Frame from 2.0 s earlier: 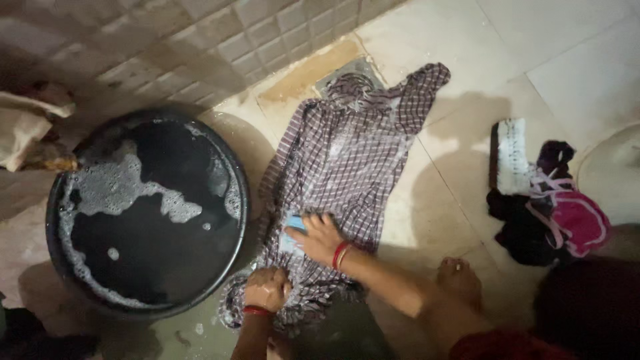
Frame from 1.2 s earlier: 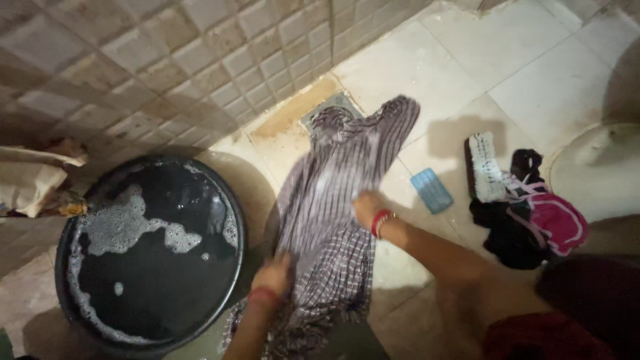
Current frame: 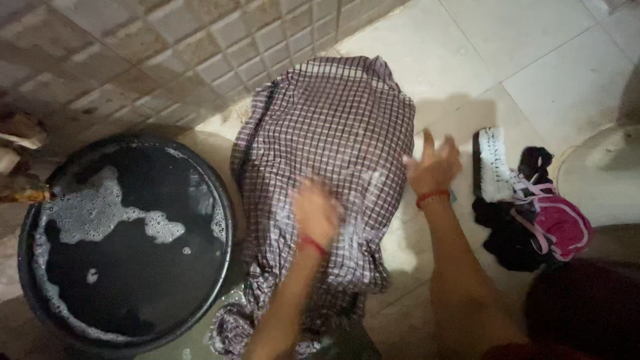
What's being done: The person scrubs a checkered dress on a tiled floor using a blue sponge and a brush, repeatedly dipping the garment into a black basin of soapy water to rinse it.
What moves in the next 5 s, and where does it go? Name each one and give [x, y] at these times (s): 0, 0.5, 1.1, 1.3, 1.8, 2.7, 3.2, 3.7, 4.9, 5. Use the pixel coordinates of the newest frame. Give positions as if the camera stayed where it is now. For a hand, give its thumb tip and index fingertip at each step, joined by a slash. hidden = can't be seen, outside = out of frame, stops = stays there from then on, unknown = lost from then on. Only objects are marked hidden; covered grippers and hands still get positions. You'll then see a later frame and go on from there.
purple checkered dress: [320, 180] [319, 186] [316, 196] [319, 193] [320, 198] [304, 206] [300, 206] [307, 208] [299, 215] [298, 214]
blue soap bar: [451, 192] [413, 161] [362, 158] [365, 157] [353, 157] [310, 206] [314, 197] [401, 145] [435, 163] [435, 163]
left hand: [332, 202]/[318, 181] [298, 209]/[279, 194] [256, 207]/[244, 206] [327, 216]/[298, 209] [278, 183]/[268, 185] [323, 300]/[318, 293] [322, 305]/[316, 298] stops
right hand: [406, 157]/[428, 132] [403, 158]/[414, 144] [359, 176]/[351, 156] [361, 173]/[355, 154] [350, 174]/[348, 154] [307, 218]/[305, 207] [314, 214]/[307, 206] [382, 157]/[387, 135] [338, 137]/[347, 138] [335, 135]/[344, 136]

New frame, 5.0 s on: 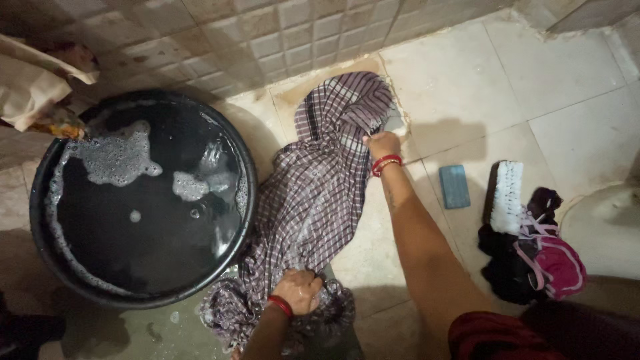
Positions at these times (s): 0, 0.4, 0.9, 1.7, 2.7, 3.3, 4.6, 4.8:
purple checkered dress: [312, 205] [313, 203] [313, 203] [313, 204] [325, 201] [319, 202] [323, 195] [320, 200]
blue soap bar: [454, 186] [454, 186] [454, 186] [454, 186] hidden [369, 184] [348, 199] [332, 221]
left hand: [316, 297]/[315, 287] [316, 297]/[315, 285] [316, 297]/[316, 285] [319, 296]/[317, 285] [317, 293]/[321, 276] [317, 292]/[317, 280] [342, 277]/[351, 262] [328, 303]/[333, 287]
right hand: [364, 139]/[372, 142] [393, 130]/[391, 130] [371, 151]/[374, 150] [380, 157]/[379, 161] [419, 71]/[431, 47] [379, 182]/[384, 176] [345, 208]/[343, 202] [336, 224]/[326, 216]

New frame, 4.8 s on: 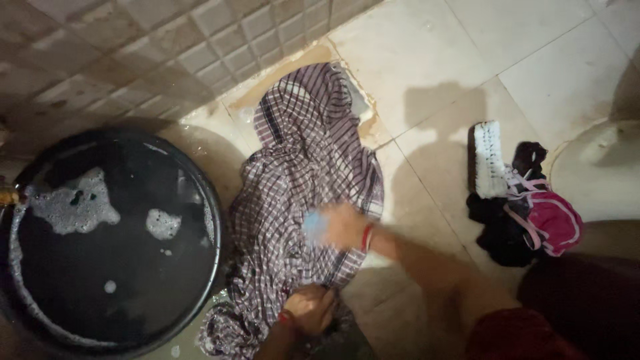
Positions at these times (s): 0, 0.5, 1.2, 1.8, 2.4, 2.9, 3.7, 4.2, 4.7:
purple checkered dress: [302, 205] [308, 204] [308, 217] [303, 225] [309, 225] [303, 234] [294, 240] [301, 240] [302, 244]
blue soap bar: [316, 225] [302, 226] [272, 275] [272, 209] [266, 260] [256, 268] [299, 167] [312, 191] [439, 180]
left hand: [330, 307]/[332, 291] [339, 308]/[335, 295] [292, 315]/[287, 300] [290, 318]/[284, 303] [302, 302]/[296, 281] [299, 315]/[292, 294] [295, 315]/[288, 297] [297, 309]/[289, 293] [307, 218]/[282, 193]
right hand: [321, 228]/[310, 221] [307, 238]/[297, 230] [279, 265]/[271, 261] [277, 224]/[271, 214] [268, 262]/[269, 258] [265, 266]/[262, 261] [296, 188]/[293, 173] [312, 200]/[311, 187] [313, 185]/[317, 156]

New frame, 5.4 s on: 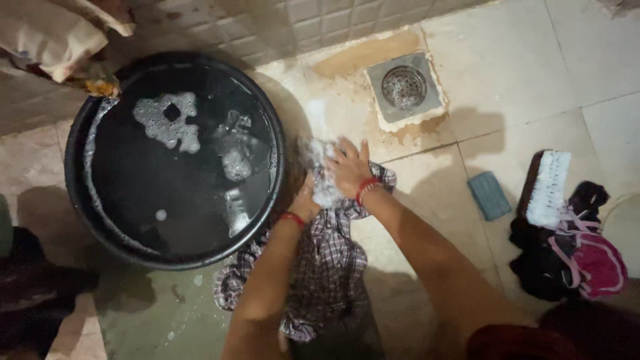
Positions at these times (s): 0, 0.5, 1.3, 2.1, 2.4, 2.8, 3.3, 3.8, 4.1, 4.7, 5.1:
purple checkered dress: [320, 240] [312, 267] [290, 279] [303, 261] [352, 184] [373, 106] [361, 126] [358, 142] [355, 156] [360, 140] [355, 144]
blue soap bar: [489, 195] [489, 195] [489, 195] [489, 195] [489, 195] [489, 195] [489, 195] [478, 183] [463, 175] [388, 130] [330, 236]
left hand: [333, 206]/[319, 179] [332, 266]/[324, 249] [279, 308]/[283, 268] [290, 281]/[281, 243] [342, 199]/[323, 179] [300, 164]/[301, 155] [300, 148]/[301, 146] [317, 224]/[303, 218] [369, 261]/[366, 259] [357, 217]/[347, 191] [360, 283]/[369, 268]
right hand: [334, 183]/[320, 162] [335, 272]/[331, 247] [316, 312]/[299, 283] [334, 269]/[312, 242] [359, 182]/[354, 158] [394, 184]/[383, 184] [395, 180]/[371, 164] [461, 206]/[460, 188] [454, 180]/[463, 161] [378, 146]/[378, 124] [326, 241]/[322, 228]

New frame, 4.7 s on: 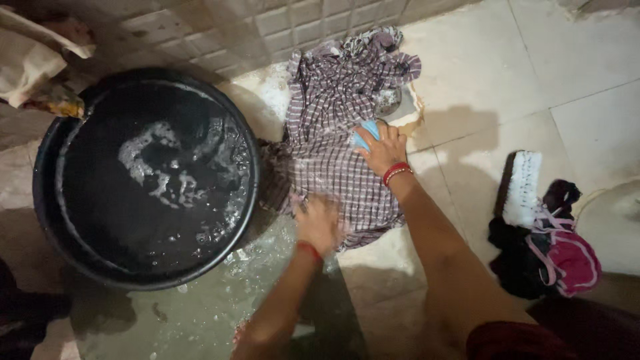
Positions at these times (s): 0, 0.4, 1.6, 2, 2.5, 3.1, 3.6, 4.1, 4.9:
purple checkered dress: [340, 145] [338, 149] [345, 159] [347, 162] [351, 172] [348, 152] [353, 158] [362, 155] [348, 168]
blue soap bar: [367, 135] [313, 242] [383, 159] [315, 197] [335, 155] [393, 111] [406, 163] [322, 195] [337, 132]
left hand: [340, 222]/[330, 196] [346, 288]/[355, 272] [353, 225]/[348, 208] [290, 279]/[290, 271] [289, 295]/[286, 287] [320, 209]/[322, 179] [316, 260]/[324, 230] [300, 256]/[299, 237] [289, 282]/[284, 261]
right hand: [359, 150]/[357, 129] [309, 248]/[305, 234] [373, 172]/[373, 155] [304, 207]/[311, 198] [335, 155]/[345, 155] [378, 120]/[387, 101] [395, 179]/[401, 159] [320, 195]/[313, 191] [327, 157]/[324, 147]

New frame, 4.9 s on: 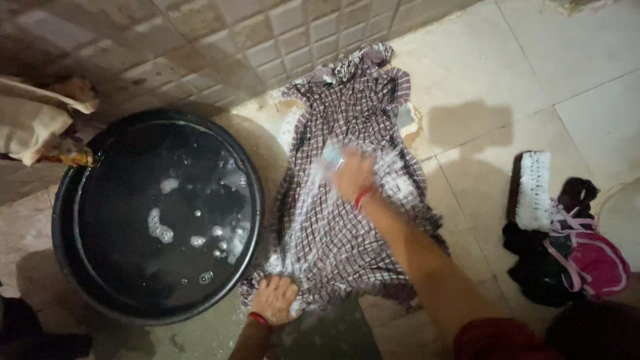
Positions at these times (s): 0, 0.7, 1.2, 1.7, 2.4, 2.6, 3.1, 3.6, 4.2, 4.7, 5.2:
purple checkered dress: [348, 190] [365, 170] [348, 190] [353, 195] [357, 217] [360, 232] [360, 222] [356, 220] [353, 225] [353, 227] [352, 219]
blue soap bar: [333, 156] [416, 184] [306, 197] [304, 213] [404, 217] [404, 219] [397, 212] [309, 197] [355, 157] [578, 222] [578, 222]
left hand: [300, 313]/[293, 292] [323, 210]/[331, 186] [297, 298]/[295, 274] [300, 299]/[295, 276] [304, 308]/[310, 274] [326, 250]/[321, 228] [314, 197]/[301, 176] [304, 286]/[303, 276] [302, 280]/[300, 275] [300, 275]/[299, 268] [321, 284]/[312, 268]
right hand: [324, 183]/[321, 174] [404, 184]/[414, 166] [316, 203]/[313, 195] [308, 219]/[307, 213] [401, 223]/[397, 204] [400, 232]/[397, 209] [394, 217]/[392, 195] [321, 203]/[315, 194] [340, 181]/[338, 168] [425, 185]/[450, 163] [355, 260]/[345, 231]

